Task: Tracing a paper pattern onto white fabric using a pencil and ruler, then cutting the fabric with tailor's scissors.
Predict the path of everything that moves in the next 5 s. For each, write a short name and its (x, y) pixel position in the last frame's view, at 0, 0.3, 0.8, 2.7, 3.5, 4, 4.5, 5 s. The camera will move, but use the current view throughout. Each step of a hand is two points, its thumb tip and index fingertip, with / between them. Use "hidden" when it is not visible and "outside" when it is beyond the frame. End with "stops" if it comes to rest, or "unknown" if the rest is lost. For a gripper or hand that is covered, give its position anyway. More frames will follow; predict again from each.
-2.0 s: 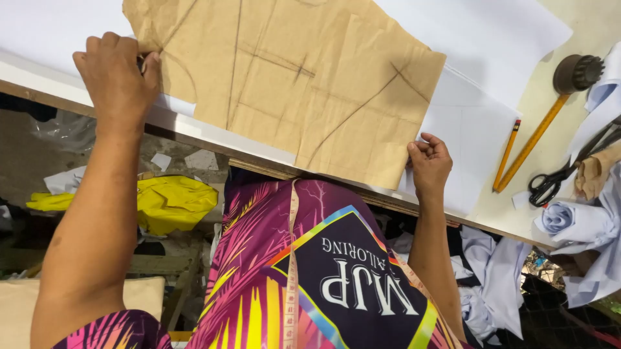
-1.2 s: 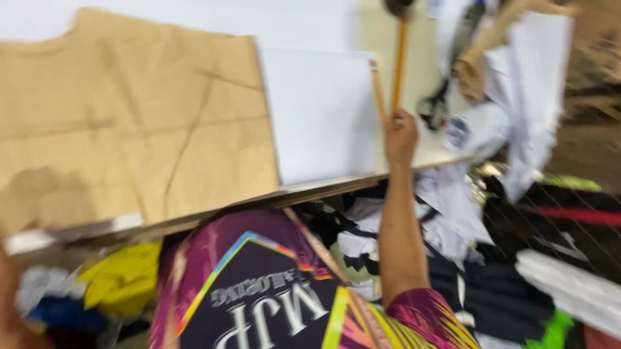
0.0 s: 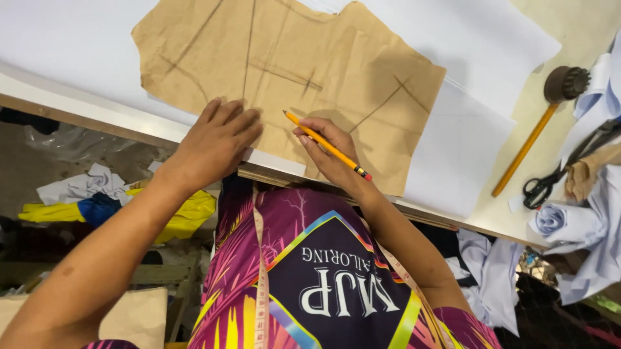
brown paper pattern: (291, 89) (289, 84) (287, 87) (335, 52) hidden hidden (597, 14) (526, 45)
yellow pencil: (328, 146) (349, 155) (366, 182) (376, 228) (550, 222) (528, 186) (590, 238) (528, 202)
orange ruler: (525, 150) (525, 150) (525, 150) (525, 150) (525, 150) (542, 145) (570, 171) (434, 171)
left hand: (246, 149)/(263, 126) (258, 150)/(275, 131) (272, 152)/(281, 134) (325, 24)/(306, 28) unknown
right hand: (301, 137)/(301, 120) (326, 144)/(326, 132) (334, 174)/(333, 160) (370, 211)/(365, 202) (523, 212)/(503, 219) (493, 190)/(498, 194) (538, 222)/(540, 225) (491, 207)/(490, 207)

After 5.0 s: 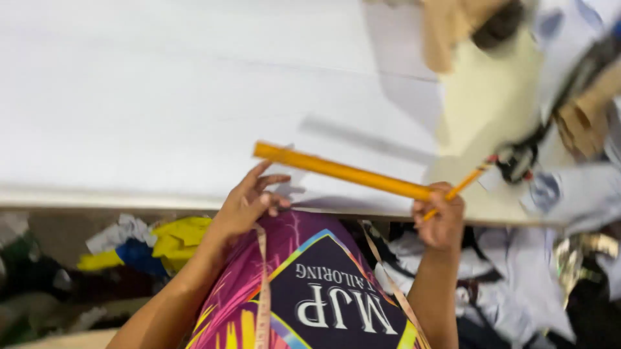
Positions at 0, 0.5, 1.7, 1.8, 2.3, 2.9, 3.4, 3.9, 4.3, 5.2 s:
yellow pencil: (462, 186) (299, 146) (161, 209) (163, 210) (170, 207) (154, 192) (229, 217) (156, 249) (141, 210) (245, 164)
orange ruler: (344, 173) (158, 174) (140, 160) (143, 160) (135, 172) (138, 173) (138, 173) (125, 163) (227, 83) (435, 187)
left hand: (262, 190)/(269, 170) (85, 174)/(97, 173) (122, 245)/(113, 233) (121, 246)/(111, 234) (129, 243)/(121, 230) (109, 229)/(102, 218) (162, 237)/(160, 227) (111, 266)/(113, 256) (104, 224)/(112, 208) (239, 180)/(247, 174)
right hand: (434, 197)/(434, 197) (264, 173)/(266, 168) (187, 158)/(161, 159) (189, 158)/(164, 158) (181, 165)/(146, 170) (181, 165)/(150, 170) (180, 165)/(156, 167) (210, 175)/(198, 157) (275, 154)/(275, 147) (393, 205)/(395, 196)

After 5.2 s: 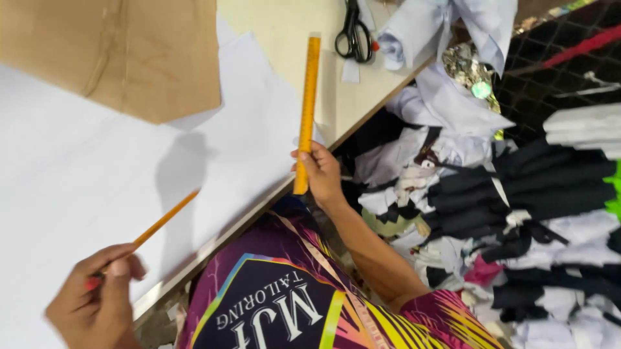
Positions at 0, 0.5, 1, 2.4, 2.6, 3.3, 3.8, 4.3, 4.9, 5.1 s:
yellow pencil: (150, 233) (259, 10) (290, 9) stops
orange ruler: (308, 114) (302, 11) (313, 23) stops
black tailor's scissors: (353, 24) (353, 24) (347, 21) (339, 175) (337, 173) (341, 173) (333, 163) (328, 152) (322, 150) (319, 148)
left hand: (125, 258)/(131, 247) (280, 67)/(263, 32) (274, 159)/(271, 147) (292, 157)/(278, 133) (292, 156)/(277, 132) (293, 157)/(273, 134) (292, 158)/(261, 135) (292, 160)/(261, 135) (290, 160)/(260, 135) (197, 145)/(158, 143)
right hand: (301, 153)/(299, 145) (328, 52)/(334, 29) (343, 52)/(356, 20) (362, 204)/(349, 186) (362, 202)/(350, 184) (364, 203)/(363, 198) (352, 189)/(350, 182) (348, 178)/(343, 165) (341, 175)/(342, 166) (340, 172)/(340, 166)

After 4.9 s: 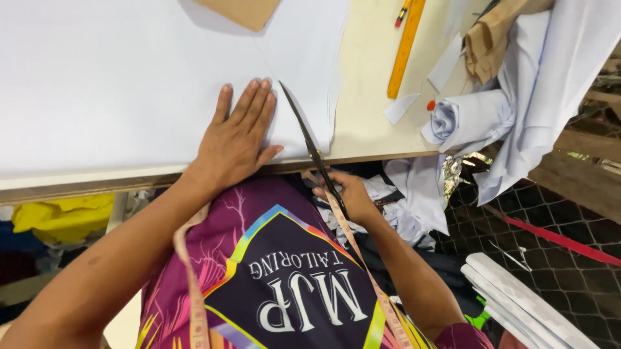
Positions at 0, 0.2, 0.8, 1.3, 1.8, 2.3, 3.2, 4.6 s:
black tailor's scissors: (314, 153) (314, 150) (320, 150) (313, 143) (306, 133) (285, 112) (294, 113) outside
left hand: (282, 146)/(272, 95) (193, 48)/outside outside (244, 117)/(254, 110) (243, 116)/(254, 107) (243, 120)/(253, 115) (237, 93)/(244, 72) (252, 90)/(254, 56)
right hand: (312, 191)/(318, 182) (314, 189)/(318, 182) (323, 194)/(326, 181) (313, 183)/(320, 168) (303, 174)/(312, 160) (288, 155)/(299, 151) (300, 158)/(305, 142) (355, 27)/(340, 1)

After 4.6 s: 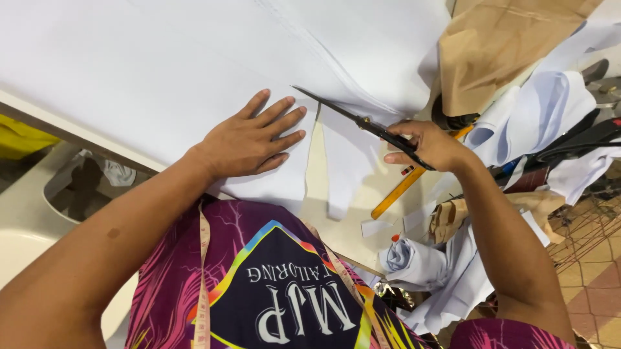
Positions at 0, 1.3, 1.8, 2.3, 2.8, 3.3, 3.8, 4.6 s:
black tailor's scissors: (367, 124) (343, 115) (343, 118) (313, 103) (288, 93) (266, 79) (261, 74) (191, 37)
left hand: (287, 155)/(304, 134) (287, 153)/(298, 133) (245, 142)/(256, 116) (242, 145)/(255, 119) (239, 144)/(254, 119) (239, 145)/(255, 118) (126, 79)/(135, 53) (101, 70)/(105, 44)
right hand: (383, 161)/(381, 138) (362, 150)/(360, 133) (370, 165)/(369, 134) (325, 148)/(331, 124) (304, 138)/(312, 111) (281, 128)/(293, 103) (280, 117)/(292, 101) (206, 92)/(232, 68)

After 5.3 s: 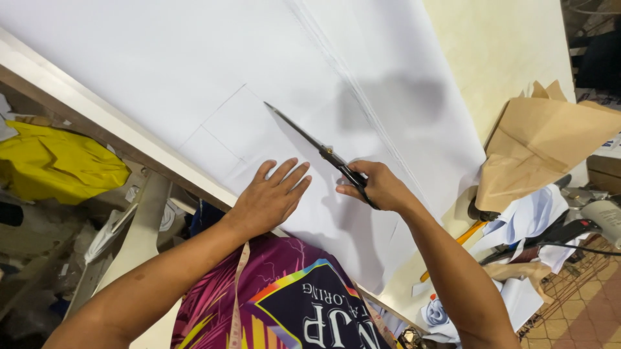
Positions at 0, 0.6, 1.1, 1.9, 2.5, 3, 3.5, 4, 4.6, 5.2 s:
black tailor's scissors: (327, 153) (314, 142) (312, 138) (312, 158) (290, 204) (194, 220) (140, 188) (148, 170) (162, 159) (179, 142)
left hand: (299, 195)/(310, 180) (299, 196)/(309, 182) (301, 197)/(310, 184) (209, 117)/(226, 93) (194, 113)/(223, 87) (157, 102)/(210, 84) (162, 102)/(212, 81) (166, 105)/(214, 80) (163, 105)/(217, 74) (166, 105)/(217, 73)
right hand: (338, 190)/(344, 178) (324, 180)/(332, 169) (325, 176)/(333, 169) (323, 202)/(330, 187) (257, 238)/(275, 225) (138, 268)/(156, 254) (64, 249)/(95, 231) (76, 202)/(119, 192) (99, 179)/(128, 180) (122, 153)/(140, 162)

